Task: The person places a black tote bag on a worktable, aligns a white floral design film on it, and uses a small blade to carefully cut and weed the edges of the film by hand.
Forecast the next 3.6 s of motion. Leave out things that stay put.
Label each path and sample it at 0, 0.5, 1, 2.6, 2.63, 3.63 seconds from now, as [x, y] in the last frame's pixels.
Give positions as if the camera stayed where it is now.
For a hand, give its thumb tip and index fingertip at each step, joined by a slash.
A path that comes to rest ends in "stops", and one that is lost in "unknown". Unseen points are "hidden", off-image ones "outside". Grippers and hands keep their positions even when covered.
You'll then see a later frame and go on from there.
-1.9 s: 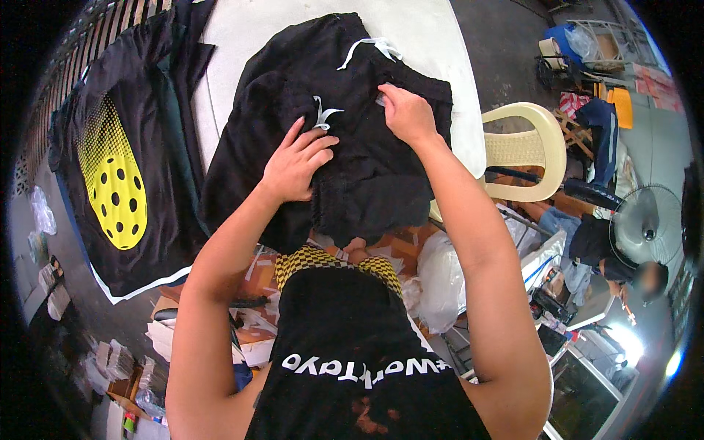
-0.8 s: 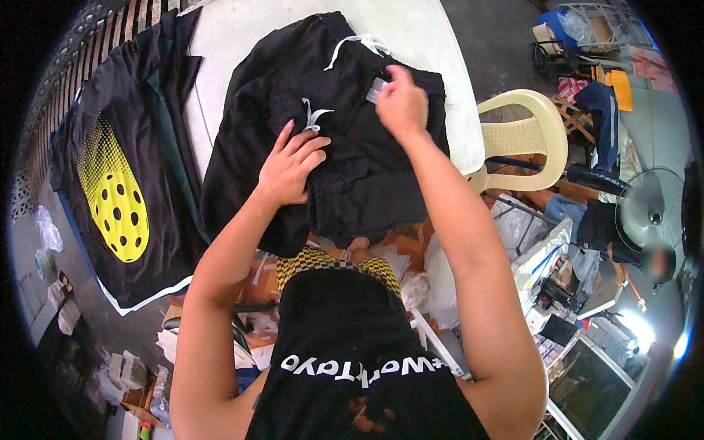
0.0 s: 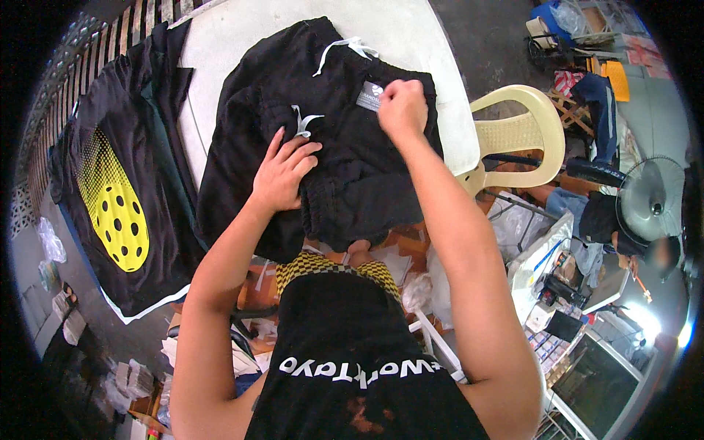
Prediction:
black shorts with white drawstring: [311, 185] [311, 189] [324, 161] hidden hidden hidden
black shorts with white drawstring: [319, 73] [319, 73] [316, 53] hidden hidden hidden
small clear transfer film: [371, 96] [398, 211] [405, 190] hidden hidden hidden
left hand: [300, 188]/[312, 164] [284, 164]/[306, 153] [267, 135]/[225, 108] [248, 247]/[239, 245] [274, 250]/[266, 247] [478, 333]/[476, 330]
right hand: [378, 99]/[383, 98] [406, 200]/[405, 189] [389, 185]/[419, 175] [479, 307]/[468, 294] [480, 306]/[470, 297] [465, 423]/[456, 429]

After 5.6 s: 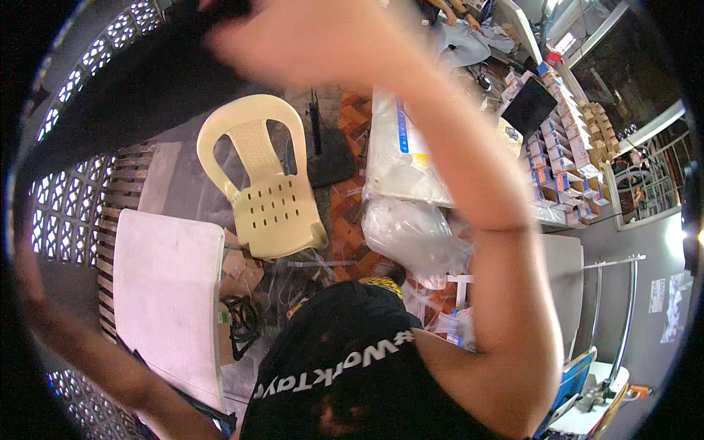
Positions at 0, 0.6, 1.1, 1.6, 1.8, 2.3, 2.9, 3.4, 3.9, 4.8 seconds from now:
black tote bag with white floral film: [132, 93] [170, 290] [160, 296] [158, 292] [158, 292] [158, 292] [158, 292] [184, 293] [185, 295] [196, 300]
black-handled scissors: hidden hidden hidden hidden hidden [605, 424] [475, 399] [254, 262] [179, 285] [197, 280]
right hand: [253, 65]/[249, 43] [289, 231]/[288, 229] [469, 161]/[470, 158] [465, 156]/[466, 148] [491, 166]/[492, 162] [615, 415]/[614, 418] [594, 294]/[598, 287] [280, 258]/[280, 257] [207, 261]/[200, 270] [210, 263]/[202, 271]

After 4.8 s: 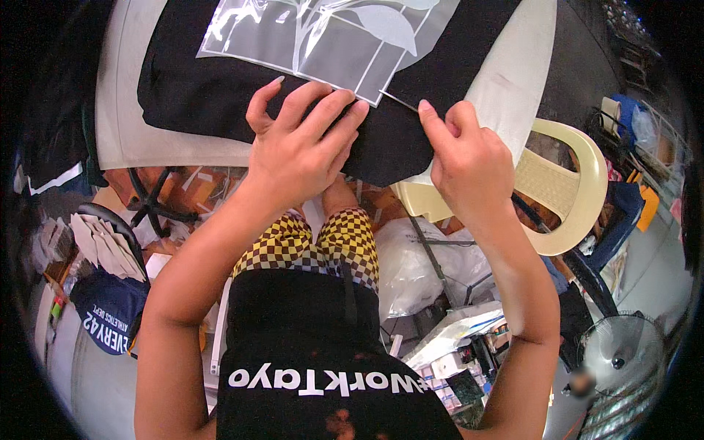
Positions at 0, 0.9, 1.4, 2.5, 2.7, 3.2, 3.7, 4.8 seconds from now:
black tote bag with white floral film: [330, 33] [436, 28] [383, 35] [385, 39] [388, 40] [379, 41] [375, 44] [377, 56]
black-handled scissors: [416, 109] [463, 179] [443, 140] [411, 148] [415, 148] [402, 144] [396, 148] [399, 153]
left hand: [343, 133]/[357, 111] [406, 92]/[427, 96] [461, 114]/[508, 118] [465, 127]/[504, 124] [465, 128]/[503, 126] [466, 128]/[504, 127] [469, 130]/[537, 139] [466, 135]/[534, 141]
right hand: [445, 137]/[428, 107] [456, 194]/[456, 186] [426, 170]/[439, 162] [400, 177]/[414, 165] [400, 177]/[414, 165] [393, 171]/[409, 161] [389, 178]/[405, 166] [398, 181]/[410, 174]

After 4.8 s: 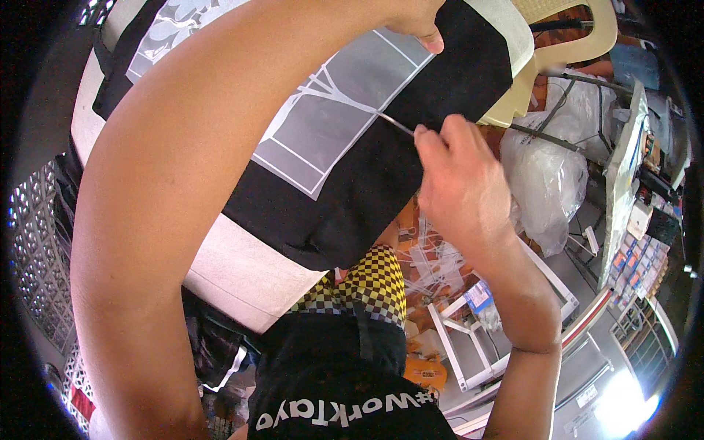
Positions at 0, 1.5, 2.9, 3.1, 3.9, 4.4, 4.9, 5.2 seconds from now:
black tote bag with white floral film: [297, 93] [242, 42] [242, 42] [242, 42] [242, 42] [249, 76] [264, 64] [259, 72]
black-handled scissors: [407, 130] [385, 14] [401, 5] [403, 8] [430, 122] [411, 179] [381, 145] [393, 118]
left hand: [428, 44]/outside [437, 75]/[420, 80] [447, 49]/[423, 46] [449, 52]/[418, 41] [455, 187]/[433, 157] [298, 212]/[288, 183] [320, 187]/[329, 154] [313, 190]/[323, 158]

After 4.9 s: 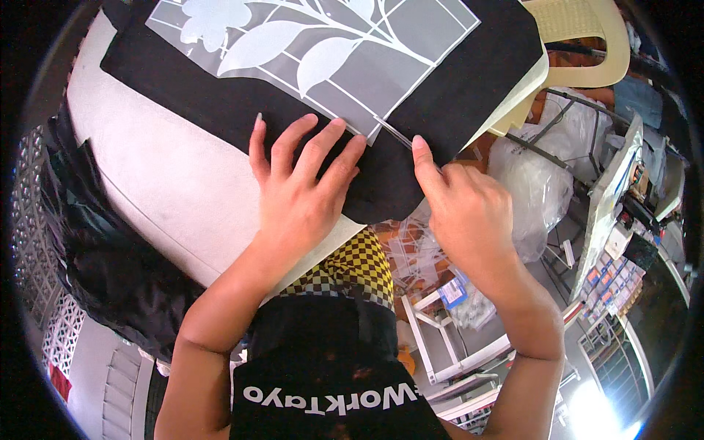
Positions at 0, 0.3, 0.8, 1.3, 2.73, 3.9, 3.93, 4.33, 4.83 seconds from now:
black tote bag with white floral film: [313, 44] [307, 50] [312, 49] [310, 52] [292, 60] [292, 60] [292, 60] [292, 60] [313, 88]
black-handled scissors: [405, 141] [421, 119] [438, 114] [412, 132] [454, 104] [390, 106] [402, 93] [387, 113] [434, 138]
left hand: [341, 171]/[359, 142] [333, 173]/[353, 144] [338, 172]/[353, 143] [340, 171]/[355, 142] [271, 147]/[288, 115] [324, 95]/[361, 12] [322, 98]/[358, 13] [320, 95]/[355, 7] [371, 248]/[393, 218]
right hand: [446, 186]/[419, 137] [444, 169]/[426, 128] [459, 168]/[444, 122] [449, 188]/[423, 141] [463, 150]/[458, 108] [424, 146]/[415, 98] [426, 142]/[418, 94] [415, 167]/[398, 115] [455, 185]/[442, 139]

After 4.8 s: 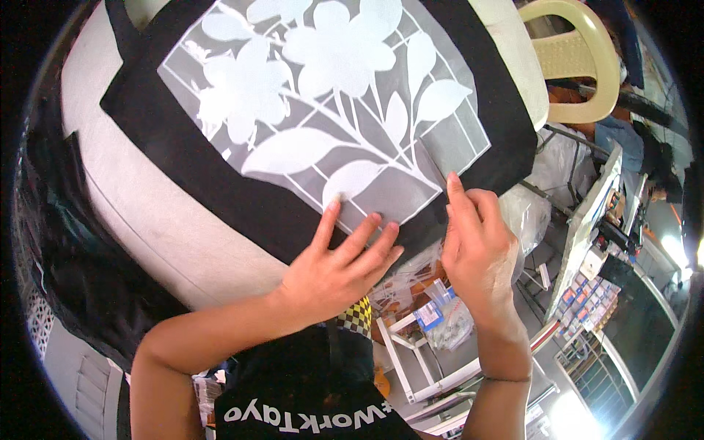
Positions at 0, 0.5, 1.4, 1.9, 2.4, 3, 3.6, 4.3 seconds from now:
black tote bag with white floral film: [324, 110] [341, 115] [340, 115] [343, 117] [360, 128] stops
black-handled scissors: [442, 174] [450, 181] [462, 197] [463, 195] [462, 194] [451, 195] [453, 193] [445, 198]
left hand: [371, 275]/[395, 247] [337, 257]/[361, 232] [310, 231]/[337, 215] [300, 231]/[338, 211] [396, 202]/[434, 180] [403, 197]/[428, 171] [402, 188]/[425, 162] unknown
right hand: [457, 218]/[451, 176] [446, 216]/[439, 182] [465, 234]/[461, 203] [470, 231]/[466, 204] [479, 230]/[465, 189] [469, 233]/[453, 195] [466, 232]/[453, 194] [453, 236]/[451, 192]

